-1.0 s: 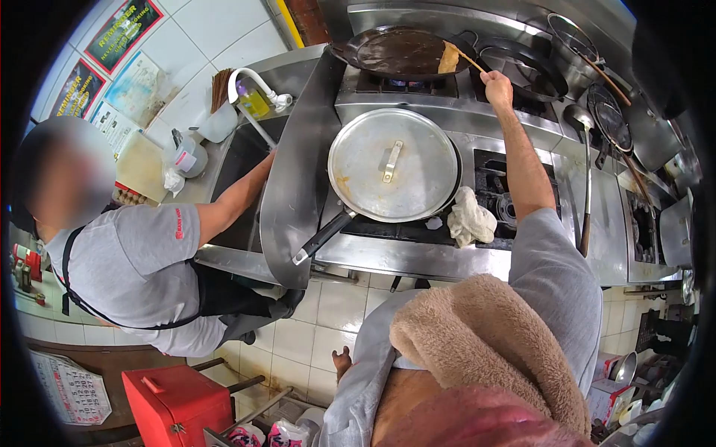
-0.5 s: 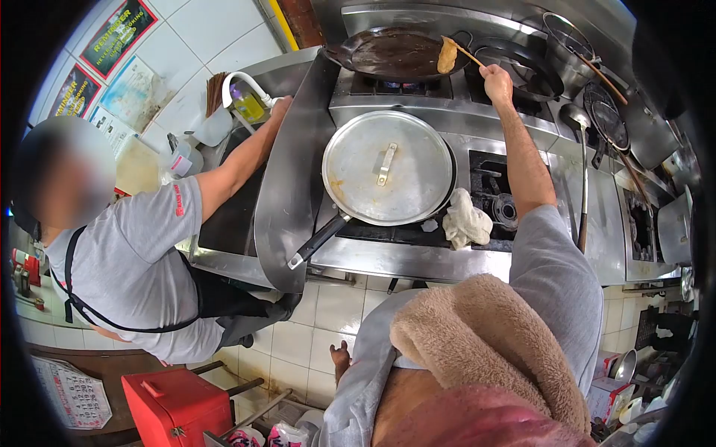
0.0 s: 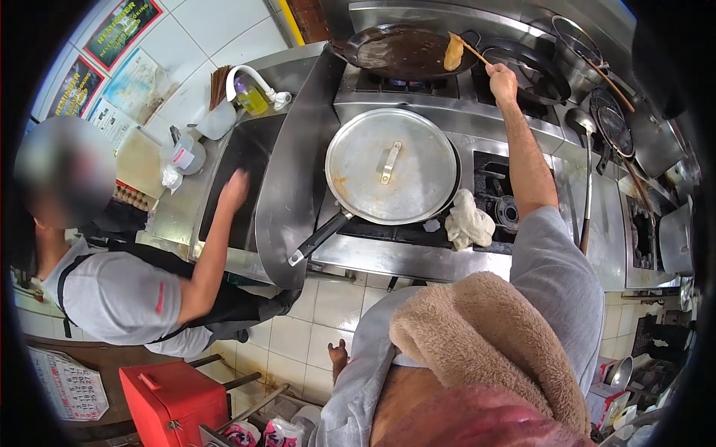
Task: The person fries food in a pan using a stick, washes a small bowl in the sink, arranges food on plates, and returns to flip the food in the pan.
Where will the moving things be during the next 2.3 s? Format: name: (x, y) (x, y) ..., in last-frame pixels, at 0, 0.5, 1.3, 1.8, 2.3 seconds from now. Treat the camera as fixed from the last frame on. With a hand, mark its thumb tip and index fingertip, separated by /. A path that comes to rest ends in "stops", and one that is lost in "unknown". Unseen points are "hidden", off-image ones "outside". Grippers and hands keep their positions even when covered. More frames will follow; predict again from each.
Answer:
thin wooden cooking stick: (474, 53) (473, 53) (323, 10) (179, 165) (142, 256)
golden fried food piece: (453, 53) (452, 55) (300, 31) (174, 179) (140, 265)
left hand: (343, 339)/(331, 343) (341, 336)/(330, 341) (335, 348)/(327, 353) (289, 397)/(286, 403) (307, 402)/(309, 408)
right hand: (487, 64)/(490, 68) (486, 63)/(489, 68) (342, 16)/(350, 18) (140, 170)/(144, 170) (148, 257)/(154, 255)

